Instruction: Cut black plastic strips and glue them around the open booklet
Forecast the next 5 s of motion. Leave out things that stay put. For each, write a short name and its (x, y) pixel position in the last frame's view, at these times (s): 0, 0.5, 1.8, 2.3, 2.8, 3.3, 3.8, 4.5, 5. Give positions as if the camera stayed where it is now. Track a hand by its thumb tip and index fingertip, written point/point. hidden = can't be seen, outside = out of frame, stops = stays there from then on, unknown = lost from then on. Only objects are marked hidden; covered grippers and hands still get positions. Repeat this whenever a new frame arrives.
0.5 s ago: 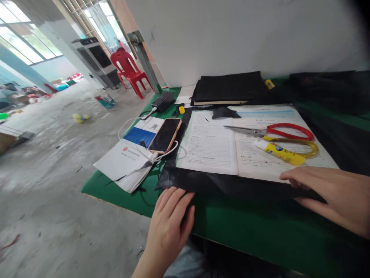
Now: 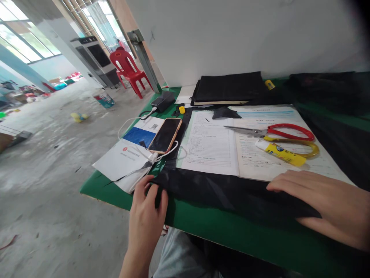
large black plastic sheet: (231, 193) (232, 193) (220, 190) (213, 191) (214, 192) (216, 191) (217, 189) (219, 190) (226, 186)
left hand: (163, 191)/(164, 189) (169, 190)/(171, 193) (164, 202)/(163, 190) (163, 197)/(161, 188) (154, 191)/(157, 165) (152, 188)/(170, 163) (156, 188)/(173, 166) (159, 180)/(176, 161) (171, 161)/(180, 150)

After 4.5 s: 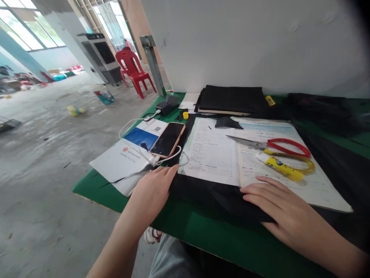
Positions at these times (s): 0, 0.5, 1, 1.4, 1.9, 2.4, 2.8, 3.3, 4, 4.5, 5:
large black plastic sheet: (221, 200) (228, 196) (226, 190) (224, 193) (224, 201) (204, 202) (203, 199) (203, 199) (204, 199) (210, 191) (210, 184)
left hand: (160, 185)/(178, 166) (173, 167)/(183, 156) (179, 182)/(181, 173) (193, 214)/(196, 205) (180, 209)/(180, 208) (168, 209)/(169, 200) (165, 208)/(169, 200) (164, 209)/(165, 196) (174, 202)/(174, 191) (179, 197)/(175, 179) (181, 194)/(177, 176)
right hand: (262, 208)/(245, 201) (266, 205)/(253, 193) (256, 199)/(263, 208) (255, 203)/(257, 208) (258, 225)/(248, 214) (203, 184)/(188, 177) (182, 175)/(176, 158) (181, 180)/(171, 166) (182, 177)/(170, 171) (184, 170)/(173, 172) (183, 164)/(174, 162)

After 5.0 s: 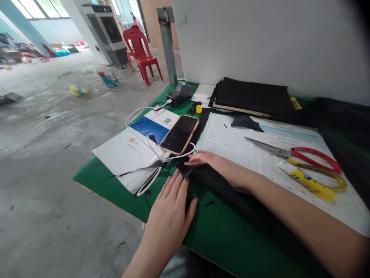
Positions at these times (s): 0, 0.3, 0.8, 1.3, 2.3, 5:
large black plastic sheet: (228, 192) (229, 189) (235, 190) (243, 193) (254, 185) (264, 196)
left hand: (194, 198)/(190, 177) (194, 195)/(190, 177) (195, 183)/(191, 168) (197, 179)/(194, 163) (196, 179)/(195, 164) (201, 197)/(194, 177)
right hand: (198, 165)/(188, 161) (207, 156)/(195, 150) (259, 208)/(253, 185) (277, 220)/(274, 209) (288, 189)/(278, 179) unknown

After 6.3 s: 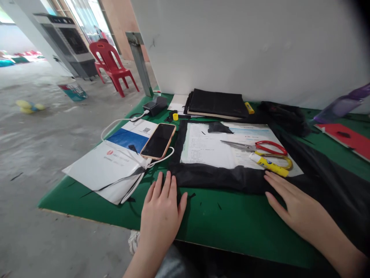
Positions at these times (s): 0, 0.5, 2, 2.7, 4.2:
yellow glue stick: (270, 164) (270, 164) (265, 161) (259, 157) (273, 160)
smartphone in orange case: (158, 141) (158, 141) (158, 141) (158, 141) (164, 131)
right hand: (267, 194)/(264, 176) (282, 195)/(283, 171) (264, 162)/(263, 145) (255, 159)/(258, 148) (172, 128)/(171, 125)

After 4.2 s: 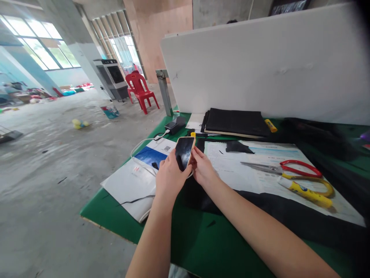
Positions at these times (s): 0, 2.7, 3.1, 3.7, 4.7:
yellow glue stick: (308, 194) (306, 175) (305, 185) (291, 191) hidden
smartphone in orange case: (184, 152) (179, 162) stops
left hand: (188, 165)/(177, 150) (196, 202)/(195, 185) (186, 189)/(191, 176) (187, 189)/(194, 185) (174, 243)/(183, 243)
right hand: (192, 149)/(191, 146) (314, 188)/(314, 175) (310, 198)/(308, 181) (296, 206)/(292, 188) unknown

